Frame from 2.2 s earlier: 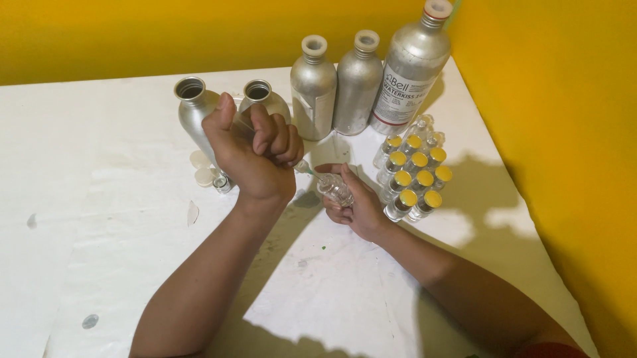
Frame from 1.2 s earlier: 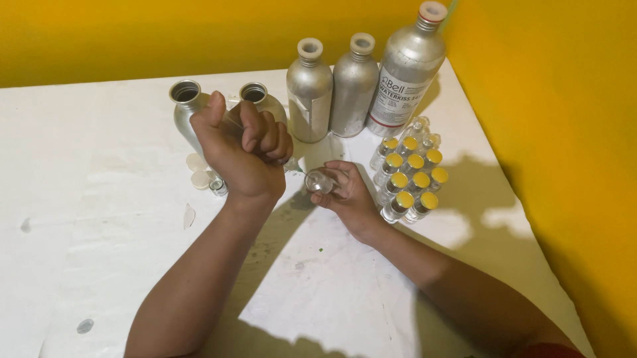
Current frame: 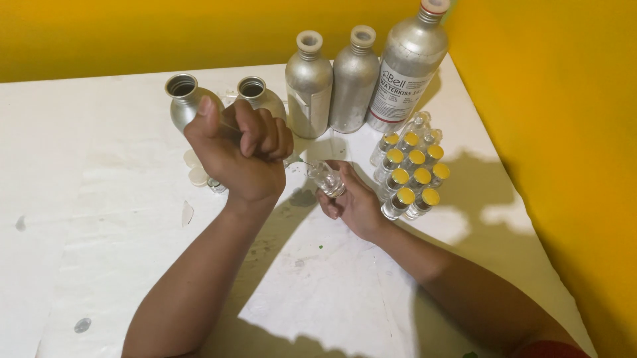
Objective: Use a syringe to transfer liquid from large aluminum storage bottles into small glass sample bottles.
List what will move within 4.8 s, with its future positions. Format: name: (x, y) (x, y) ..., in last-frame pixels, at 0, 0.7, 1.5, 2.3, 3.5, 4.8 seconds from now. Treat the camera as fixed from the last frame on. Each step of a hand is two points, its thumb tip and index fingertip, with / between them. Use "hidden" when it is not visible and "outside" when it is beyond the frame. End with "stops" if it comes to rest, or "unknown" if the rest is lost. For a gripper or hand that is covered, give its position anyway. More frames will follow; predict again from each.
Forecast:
small clear glass bottle: (326, 179) (314, 179) (319, 184) (313, 182) stops
left hand: (197, 103)/(240, 151) (228, 92)/(260, 149) (221, 93)/(253, 146) stops
right hand: (345, 165)/(323, 164) (326, 182)/(322, 162) (343, 174)/(315, 169) (326, 181)/(314, 177) (312, 198)/(318, 171) (311, 196)/(317, 170)

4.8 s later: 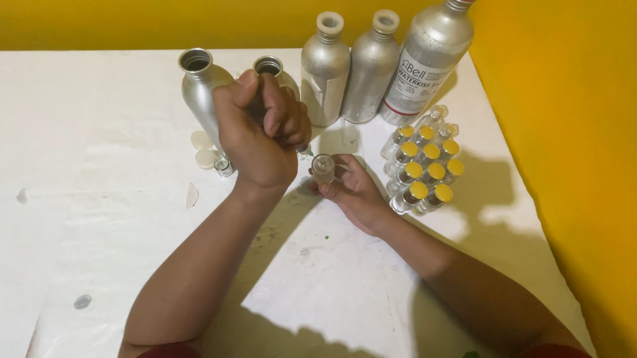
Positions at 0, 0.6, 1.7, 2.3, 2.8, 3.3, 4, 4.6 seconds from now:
plastic syringe with green needle: (277, 117) (276, 117) (211, 84) (222, 2) (248, 16) (253, 16) (257, 15) (258, 14)
left hand: (246, 72)/(267, 126) (245, 73)/(267, 127) (150, 69)/(191, 65) outside outside outside outside outside/(249, 6)

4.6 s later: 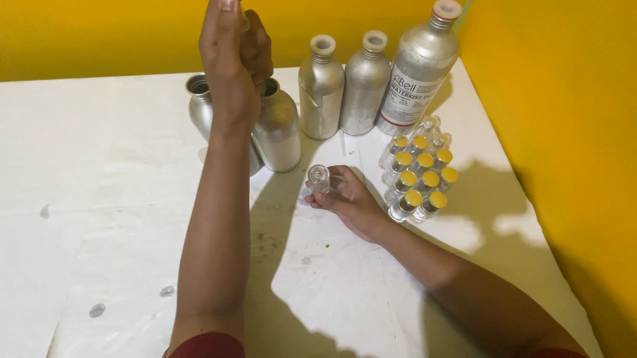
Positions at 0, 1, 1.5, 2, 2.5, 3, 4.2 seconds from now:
plastic syringe with green needle: (249, 42) (247, 42) (245, 42) (245, 43) (239, 45) (235, 44) (242, 44)
left hand: (225, 8)/(242, 35) (220, 7)/(247, 16) (218, 4)/(238, 30) (215, 7)/(253, 11) (212, 9)/(253, 2) (206, 8)/outside (211, 11)/outside

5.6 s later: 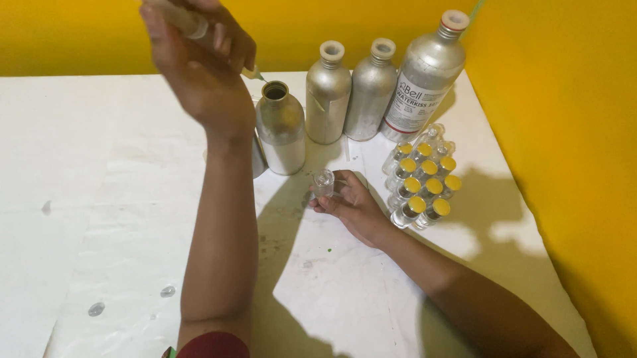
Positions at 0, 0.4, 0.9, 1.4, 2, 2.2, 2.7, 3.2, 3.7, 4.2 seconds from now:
plastic syringe with green needle: (207, 36) (212, 127) (272, 138) (280, 134) stops
left hand: (149, 30)/(215, 10) (102, 127)/(199, 156) (193, 105)/(258, 155) (244, 97)/(270, 148) (196, 108)/(257, 151) (233, 96)/(258, 145) (234, 93)/(253, 143) (230, 92)/(254, 142) (233, 91)/(253, 143) (239, 94)/(258, 142)
right hand: (325, 203)/(327, 178) (326, 204)/(330, 176) (327, 207)/(332, 176) (327, 207)/(331, 177) (349, 182)/(329, 184) (348, 183)/(330, 183) (348, 184)/(329, 184) (327, 204)/(332, 179) (357, 174)/(326, 201) (332, 204)/(329, 178)

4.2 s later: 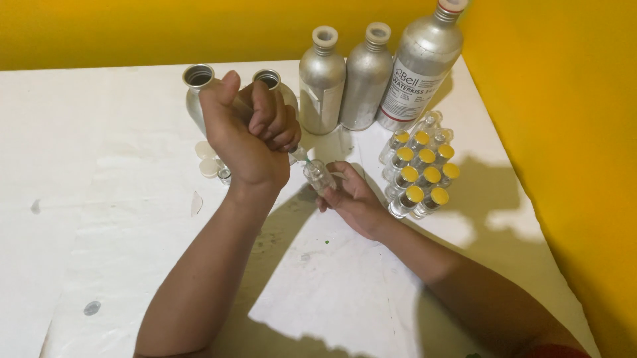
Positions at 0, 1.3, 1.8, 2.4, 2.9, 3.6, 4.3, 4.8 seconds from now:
left hand: (226, 80)/(248, 131) (222, 81)/(246, 133) (233, 73)/(252, 131) (230, 72)/(258, 131) (244, 77)/(262, 133) (243, 75)/(258, 128) (237, 76)/(253, 129) (244, 86)/(260, 134)
right hand: (327, 195)/(324, 169) (343, 170)/(320, 178) (316, 196)/(324, 172) (317, 194)/(326, 171) (317, 194)/(326, 172) (317, 194)/(326, 172) (322, 198)/(324, 174) (315, 203)/(323, 175)

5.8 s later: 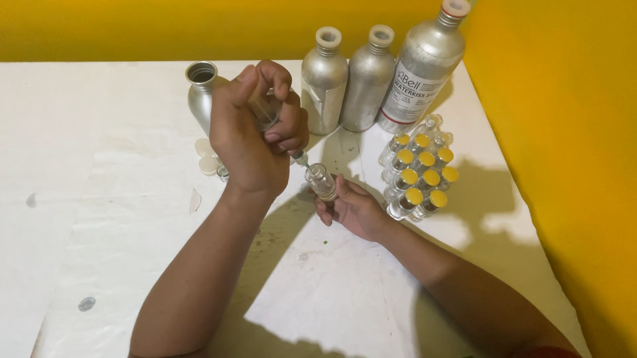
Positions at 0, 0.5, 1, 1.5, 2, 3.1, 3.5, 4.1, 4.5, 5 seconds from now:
plastic syringe with green needle: (273, 119) (279, 122) (280, 121) (297, 123) (290, 127) (296, 136) (296, 137) (294, 135) (297, 135) (292, 131)
left hand: (242, 73)/(276, 95) (256, 83)/(282, 99) (257, 86)/(281, 100) (289, 84)/(314, 103) (266, 79)/(270, 135) (282, 90)/(280, 138) (280, 94)/(276, 139) (275, 97)/(273, 138) (277, 93)/(275, 137) (272, 81)/(275, 140)
right hand: (340, 175)/(314, 187) (323, 203)/(320, 176) (323, 204)/(319, 177) (319, 201)/(320, 176) stops

